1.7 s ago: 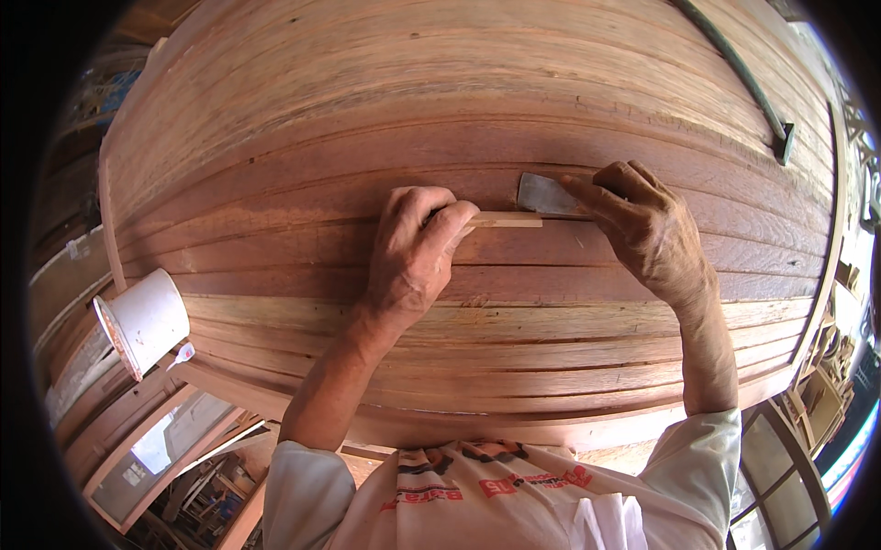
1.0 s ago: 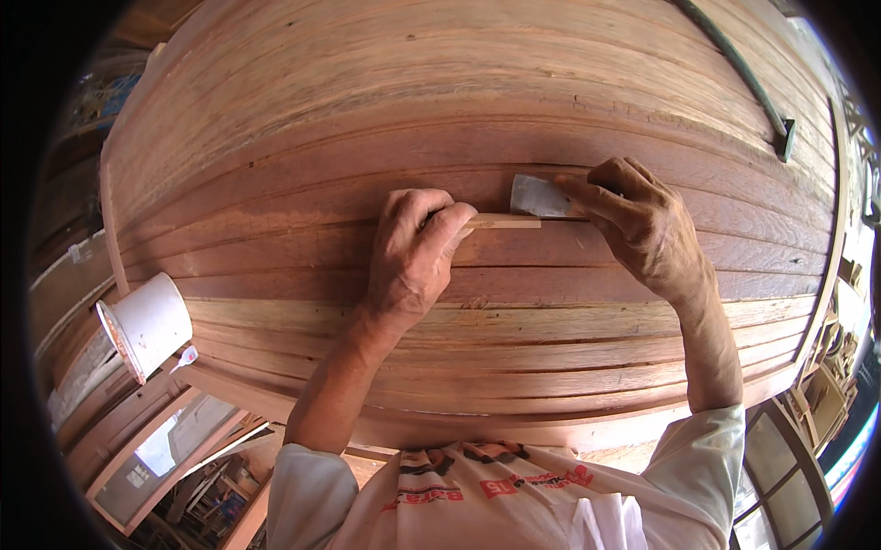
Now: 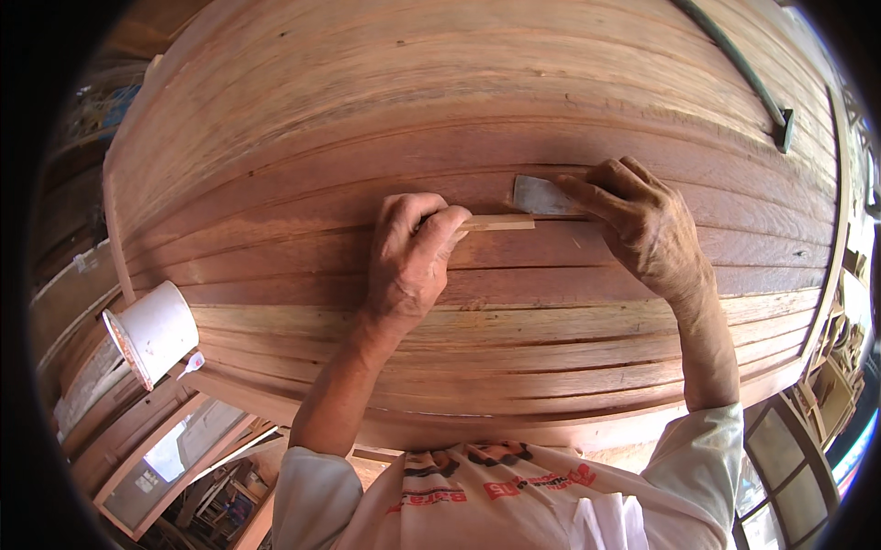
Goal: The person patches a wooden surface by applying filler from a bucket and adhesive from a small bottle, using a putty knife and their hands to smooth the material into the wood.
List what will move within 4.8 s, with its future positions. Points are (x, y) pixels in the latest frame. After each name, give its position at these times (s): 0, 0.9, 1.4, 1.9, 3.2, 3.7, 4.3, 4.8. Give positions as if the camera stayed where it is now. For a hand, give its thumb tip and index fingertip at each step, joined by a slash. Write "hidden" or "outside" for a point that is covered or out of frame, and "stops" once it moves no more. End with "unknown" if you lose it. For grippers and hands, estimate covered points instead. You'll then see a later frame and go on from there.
putty knife with wooden handle: (564, 199) (550, 195) (559, 199) (556, 200) (563, 331) (588, 356) stops
small flat wood piece: (487, 223) (487, 223) (487, 223) (487, 220) (324, 280) (334, 269) (310, 285) (310, 285)
small white glue bottle: (194, 363) (194, 363) (194, 363) (194, 363) (194, 363) (194, 363) (200, 351) (258, 404)
left hand: (461, 229)/(464, 210) (464, 229)/(465, 211) (461, 228)/(465, 211) (463, 224)/(464, 210) (319, 292)/(305, 273) (346, 277)/(316, 255) (204, 349)/(194, 349) (271, 390)/(262, 374)
right hand: (596, 205)/(565, 176) (579, 206)/(552, 177) (586, 209)/(558, 180) (568, 213)/(560, 181) (573, 326)/(577, 300) (609, 333)/(630, 310) (374, 399)/(363, 385) (338, 433)/(331, 408)

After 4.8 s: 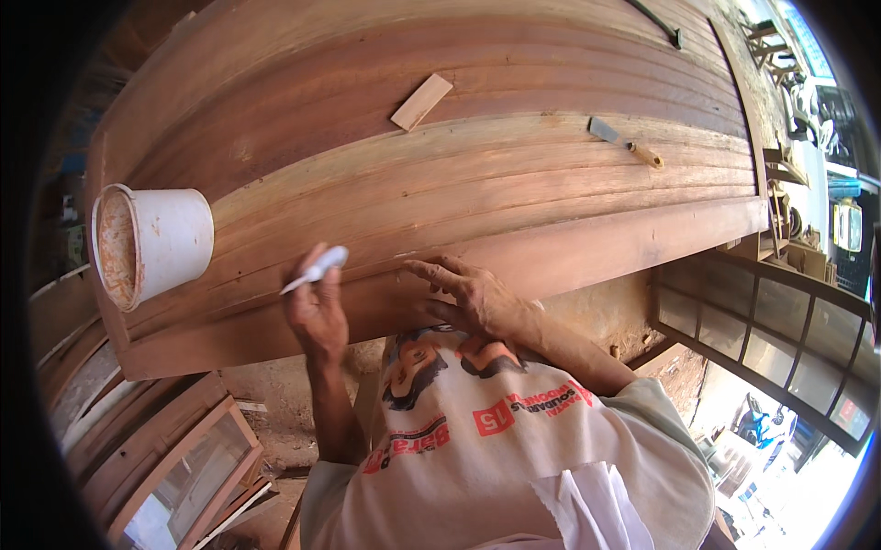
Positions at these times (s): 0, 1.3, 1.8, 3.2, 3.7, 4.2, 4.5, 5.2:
small white glue bottle: (321, 267) (617, 142) (596, 152) (592, 155) (585, 151) stops
left hand: (329, 267)/(318, 247) (306, 151)/(288, 150) stops
right hand: (423, 304)/(413, 267) (614, 150)/(610, 146) (595, 162)/(594, 156) (590, 164)/(590, 160) (583, 159)/(587, 161) stops

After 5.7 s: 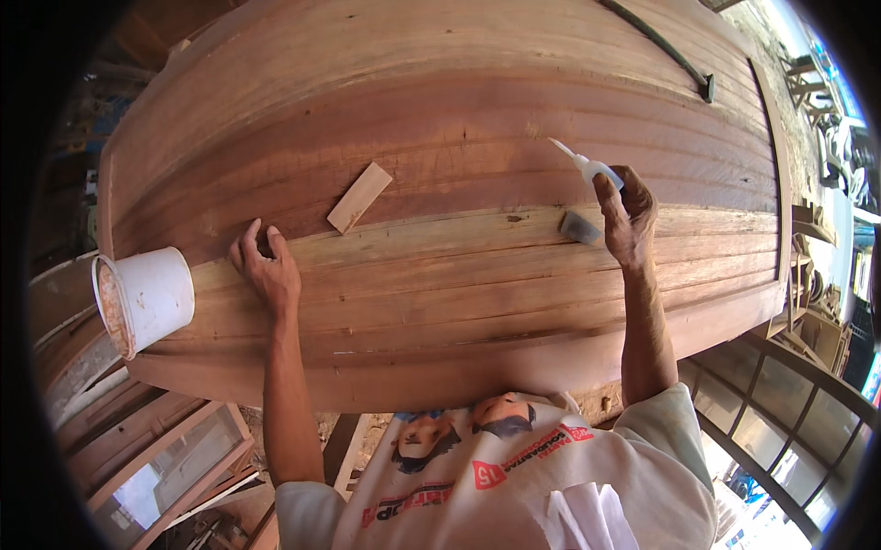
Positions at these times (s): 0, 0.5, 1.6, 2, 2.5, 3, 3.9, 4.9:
small white glue bottle: (592, 170) (581, 160) (578, 160) (580, 160) (595, 159) (591, 301) (537, 397) (441, 350)
left hand: (272, 230)/(258, 221) (271, 232)/(258, 223) (271, 232)/(258, 222) (272, 232)/(259, 223) (274, 223)/(260, 215) (271, 227)/(257, 213) (343, 380)/(324, 372) (356, 381)/(337, 367)
right hand: (595, 173)/(593, 177) (583, 162)/(582, 170) (581, 160)/(580, 166) (582, 161)/(582, 166) (606, 159)/(597, 160) (605, 285)/(592, 280) (551, 377)/(545, 366) (464, 338)/(466, 320)

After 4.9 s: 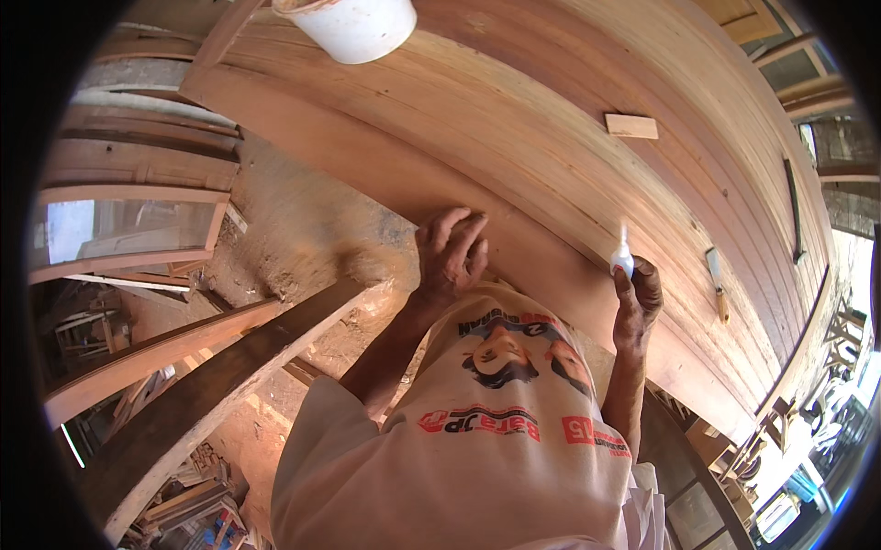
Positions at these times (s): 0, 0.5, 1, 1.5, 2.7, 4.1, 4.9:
small white glue bottle: (622, 260) (600, 209) (597, 200) stops
white bucket of filler: (350, 23) (350, 23) (350, 23) (350, 23) outside (784, 267) (781, 304)
left hand: (479, 242)/(482, 215) (480, 247)/(485, 222) (424, 190)/(424, 160) (252, 67)/(259, 73) (283, 14)/(299, 13) (780, 249)/(774, 232) (788, 286)/(788, 267)
right hand: (616, 270)/(625, 259) (589, 212)/(597, 203) (572, 208)/(589, 194) (630, 270)/(649, 259) (663, 301)/(674, 296) (695, 324)/(708, 307) (758, 267)/(755, 258)

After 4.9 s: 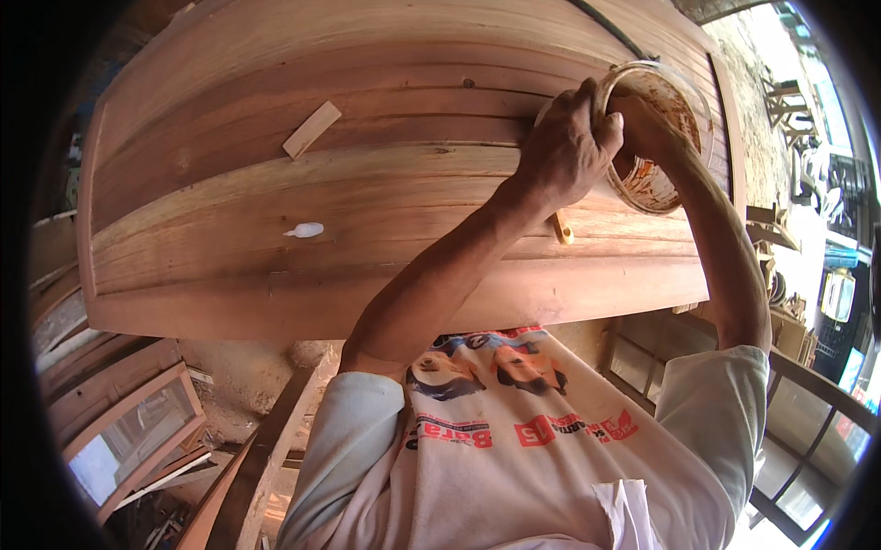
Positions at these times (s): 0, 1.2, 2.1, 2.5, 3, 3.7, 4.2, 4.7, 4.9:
left hand: (613, 114)/(603, 92) (670, 179)/(670, 163) (660, 141)/(659, 133) (663, 141)/(663, 133) (664, 142)/(662, 133) (665, 143)/(664, 134) (664, 143)/(664, 134) (670, 156)/(672, 146) (670, 157)/(675, 143)
right hand: (592, 116)/(586, 110) (707, 146)/(705, 149) (676, 147)/(676, 149) (678, 151)/(675, 148) (678, 150)/(675, 148) (676, 148)/(673, 145) (672, 168)/(673, 144) (670, 172)/(681, 146) (669, 172)/(680, 147)

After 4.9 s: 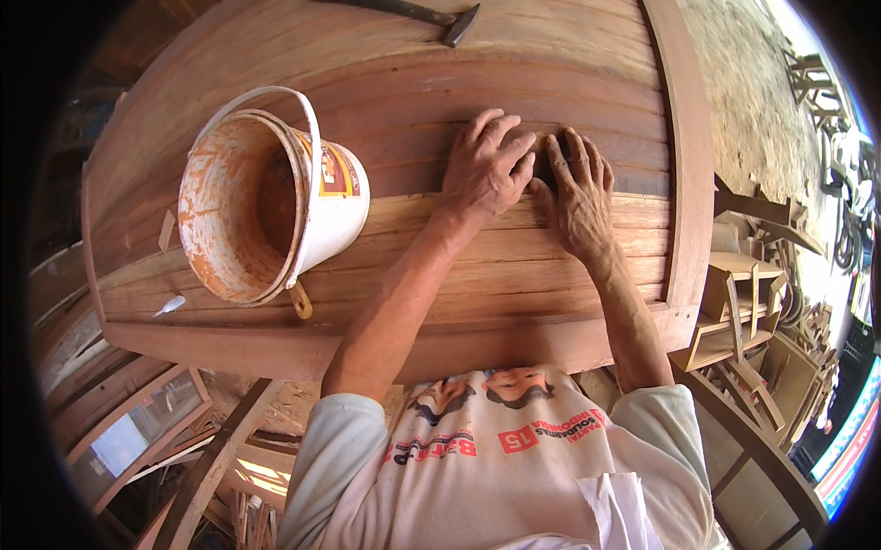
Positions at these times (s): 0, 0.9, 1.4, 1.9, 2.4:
left hand: (530, 157)/(536, 133) (509, 145)/(524, 125) stops
right hand: (536, 180)/(555, 136) (540, 190)/(540, 149) (538, 182)/(544, 141) (530, 178)/(540, 137) (531, 173)/(542, 132)

